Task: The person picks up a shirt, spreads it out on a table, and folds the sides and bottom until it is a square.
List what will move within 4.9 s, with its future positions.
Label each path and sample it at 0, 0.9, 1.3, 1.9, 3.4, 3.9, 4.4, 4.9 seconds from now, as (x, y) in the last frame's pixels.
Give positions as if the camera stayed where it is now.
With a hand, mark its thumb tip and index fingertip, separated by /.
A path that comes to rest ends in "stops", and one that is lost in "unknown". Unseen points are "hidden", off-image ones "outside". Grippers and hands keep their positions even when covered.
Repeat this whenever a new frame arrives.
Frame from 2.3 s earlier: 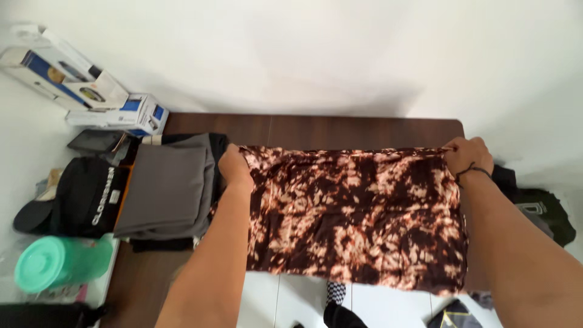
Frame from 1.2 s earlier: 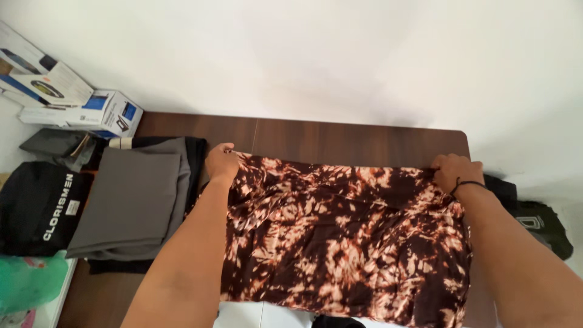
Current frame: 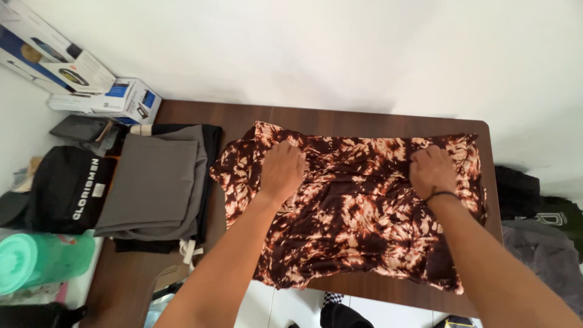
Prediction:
brown tie-dye shirt: (353, 208) (354, 199) (353, 198) (334, 207) (320, 198) (317, 199) (341, 207) (352, 201)
left hand: (303, 157)/(297, 156) (330, 146)/(304, 121) (332, 157)/(309, 130) (240, 183)/(233, 181) (255, 148)/(250, 127) (277, 141)/(273, 122) (298, 155)/(285, 130) (340, 162)/(336, 153)
right hand: (414, 160)/(416, 160) (425, 146)/(447, 129) (375, 155)/(387, 133) (261, 194)/(278, 199) (271, 163)/(286, 147) (278, 162)/(289, 140) (396, 159)/(421, 142) (409, 169)/(418, 156)

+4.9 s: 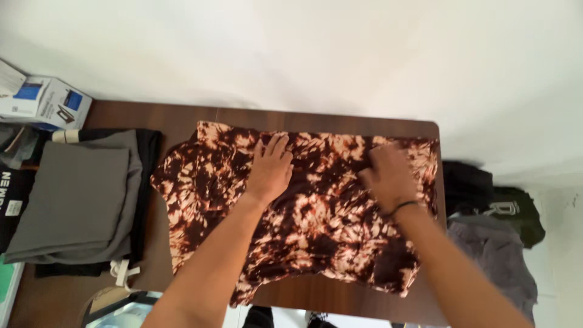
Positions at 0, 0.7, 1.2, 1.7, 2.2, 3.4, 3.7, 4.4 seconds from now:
brown tie-dye shirt: (305, 208) (301, 211) (302, 205) (298, 201) (299, 200) (307, 198) stops
left hand: (293, 165)/(289, 155) (321, 192)/(319, 180) (324, 195)/(328, 178) (335, 168)/(326, 177) (349, 173)/(340, 163) (418, 164)/(425, 148) (409, 155)/(404, 129) (381, 137)/(379, 113)
right hand: (365, 173)/(376, 158) (337, 176)/(331, 159) (335, 185)/(333, 169) (350, 169)/(363, 179) (411, 152)/(421, 145) (422, 131)/(415, 138) (425, 134)/(451, 112) (443, 135)/(461, 119)

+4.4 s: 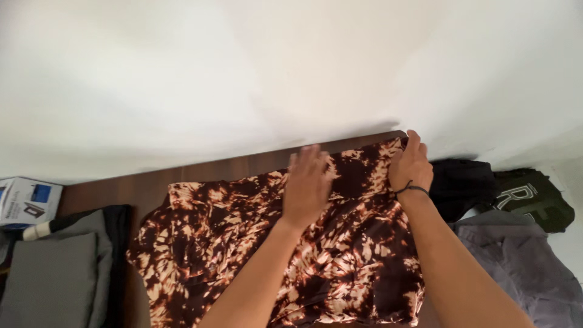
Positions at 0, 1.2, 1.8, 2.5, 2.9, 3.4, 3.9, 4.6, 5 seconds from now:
brown tie-dye shirt: (278, 251) (282, 320) outside (293, 256) (281, 258) (275, 266) (288, 268) (283, 284) (264, 276)
left hand: (331, 173)/(324, 148) outside outside (169, 278)/(161, 257) (173, 270)/(150, 254) (233, 314)/(207, 275) outside/(236, 293) outside/(183, 327) outside
right hand: (398, 150)/(410, 130) outside outside (398, 272)/(409, 250) (420, 252)/(425, 244) (392, 264)/(398, 255) (383, 297)/(400, 259) (308, 313)/(311, 272) (179, 245)/(173, 229)

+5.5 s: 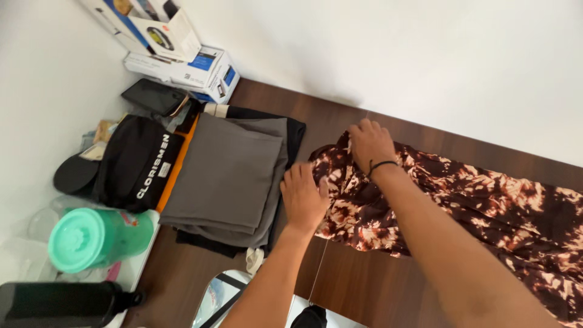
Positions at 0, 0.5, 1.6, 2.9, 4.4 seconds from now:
brown tie-dye shirt: (460, 219) (454, 217) (459, 226) (463, 235) (464, 230)
left hand: (323, 181)/(311, 167) (321, 138)/(326, 141) (369, 199)/(366, 167) (454, 240)/(455, 225) outside
right hand: (354, 139)/(353, 132) (351, 140)/(353, 135) (386, 176)/(396, 154) outside outside

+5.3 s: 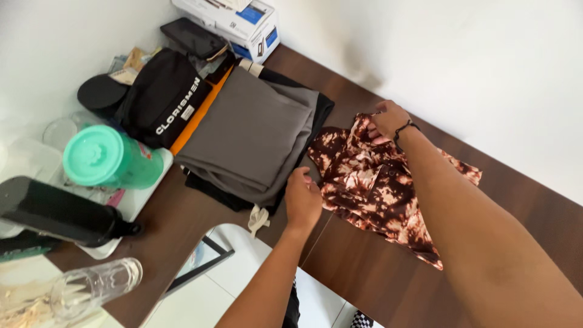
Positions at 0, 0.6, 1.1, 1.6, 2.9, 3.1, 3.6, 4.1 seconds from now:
brown tie-dye shirt: (387, 187) (397, 185) (402, 187) (395, 189) (383, 202) (385, 207) (475, 218) (457, 326)
left hand: (314, 180)/(308, 166) (350, 162)/(352, 163) (349, 140)/(348, 133) (384, 190)/(377, 161) (455, 211)/(491, 217) (447, 206)/(448, 206) (511, 135)/(496, 135) (382, 318)/(385, 313)
right hand: (373, 118)/(376, 107) (411, 150)/(402, 144) (390, 172)/(383, 162) (421, 193)/(444, 182) (430, 242)/(452, 242) (431, 247)/(437, 246) (572, 229)/(581, 224) outside

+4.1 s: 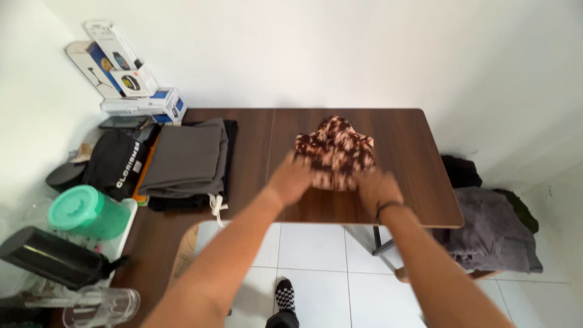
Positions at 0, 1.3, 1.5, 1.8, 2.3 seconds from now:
brown tie-dye shirt: (334, 157) (347, 170) (374, 145) (485, 121) outside
left hand: (303, 180)/(307, 180) (321, 134)/(324, 133) (352, 108)/(356, 105) (454, 81)/(456, 81) outside
right hand: (364, 183)/(362, 183) (378, 141)/(383, 143) (415, 128)/(422, 132) (549, 127)/(553, 130) outside

